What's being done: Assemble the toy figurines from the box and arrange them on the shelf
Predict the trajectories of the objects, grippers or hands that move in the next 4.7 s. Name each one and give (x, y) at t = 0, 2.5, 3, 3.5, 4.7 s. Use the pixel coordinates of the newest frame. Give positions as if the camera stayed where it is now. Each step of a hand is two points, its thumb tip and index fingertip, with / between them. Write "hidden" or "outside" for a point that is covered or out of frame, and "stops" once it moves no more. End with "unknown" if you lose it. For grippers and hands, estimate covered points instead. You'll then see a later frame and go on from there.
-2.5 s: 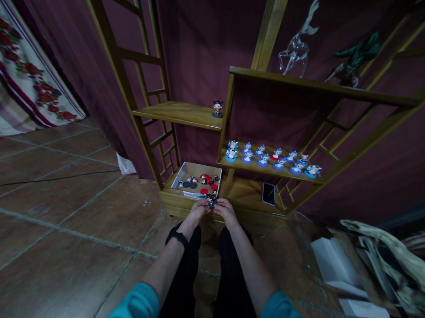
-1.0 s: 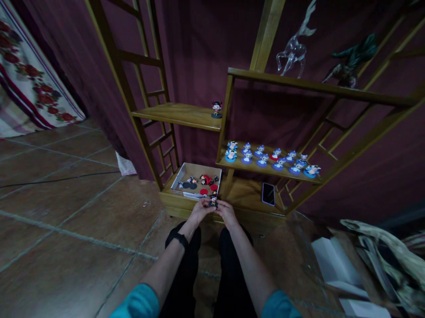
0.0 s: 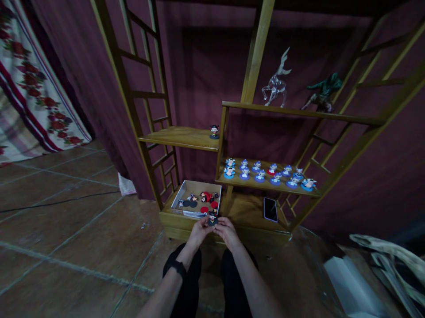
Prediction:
black-haired figurine in black outfit on dark base: (212, 219) (211, 137) (211, 137) (211, 137) (200, 151)
left hand: (216, 228)/(213, 220) (214, 146)/(210, 142) unknown

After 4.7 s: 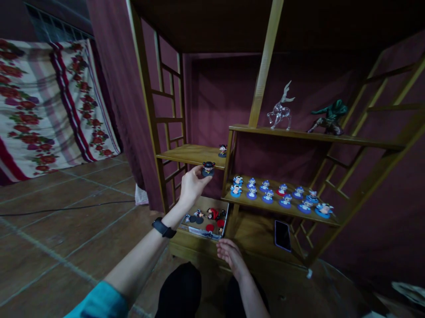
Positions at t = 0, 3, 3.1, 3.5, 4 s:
black-haired figurine in black outfit on dark base: (208, 169) hidden (218, 156) stops
right hand: (222, 245)/(221, 242) (218, 245)/(218, 244) (218, 246)/(217, 245) (216, 247)/(216, 246) (215, 233)/(214, 234)

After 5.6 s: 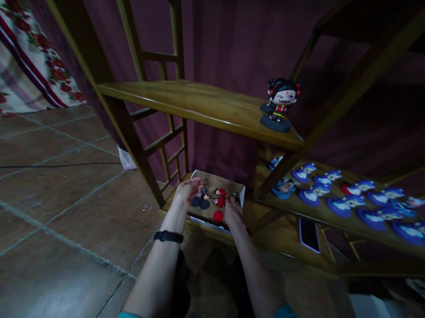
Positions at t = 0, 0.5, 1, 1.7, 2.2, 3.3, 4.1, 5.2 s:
small black-haired figurine: hidden hidden (218, 195) (215, 194) (191, 183) (205, 185) (229, 198) hidden
dark gray round figurine base: (205, 204) (205, 204) (205, 204) (205, 204) (205, 204) (215, 203) (229, 208) hidden
left hand: (201, 183)/(200, 179) (197, 182)/(197, 178) (216, 192)/(216, 191) (219, 201)/(217, 193) (197, 185)/(191, 181) (212, 189)/(205, 183) (226, 202)/(230, 194) (239, 222)/(243, 218)
right hand: (229, 209)/(226, 201) (224, 201)/(223, 197) (222, 195)/(222, 194) (219, 195)/(218, 190) (215, 199)/(213, 196) (218, 205)/(221, 202) (232, 201)/(230, 200) (235, 217)/(237, 214)

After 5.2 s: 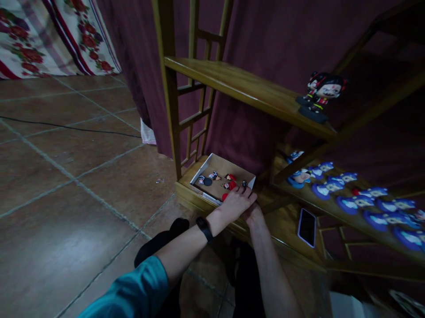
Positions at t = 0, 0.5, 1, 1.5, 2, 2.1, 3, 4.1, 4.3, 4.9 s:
small black-haired figurine: hidden hidden hidden (241, 188) (233, 184) (234, 183) (235, 185) (237, 187) stops
left hand: (249, 202)/(254, 199) (252, 208)/(256, 206) (253, 207)/(257, 206) (241, 193)/(245, 185) (239, 190)/(237, 181) (239, 189)/(237, 180) (240, 190)/(238, 182) (242, 193)/(241, 188) stops

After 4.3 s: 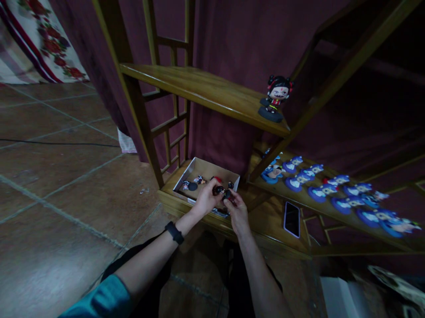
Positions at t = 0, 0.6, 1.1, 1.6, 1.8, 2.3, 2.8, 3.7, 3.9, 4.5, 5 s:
small black-haired figurine: (218, 190) (218, 190) (218, 188) (226, 190) (225, 191) (222, 193) (225, 196) (226, 198) (226, 199) (228, 201) (225, 203)
left hand: (224, 195)/(222, 191) (223, 195)/(221, 191) (222, 194)/(223, 186) (224, 197)/(225, 183) (223, 198)/(224, 194) (223, 197)/(223, 191) (222, 200)/(221, 195) (222, 198)/(222, 197) (221, 200)/(222, 199) (221, 203)/(224, 201) (218, 205)/(221, 198)
right hand: (226, 201)/(230, 190) (225, 201)/(229, 191) (225, 199)/(227, 190) (225, 197)/(227, 192) (224, 197)/(225, 193) (222, 196)/(221, 192) (221, 199)/(222, 192) (224, 200)/(224, 196) stops

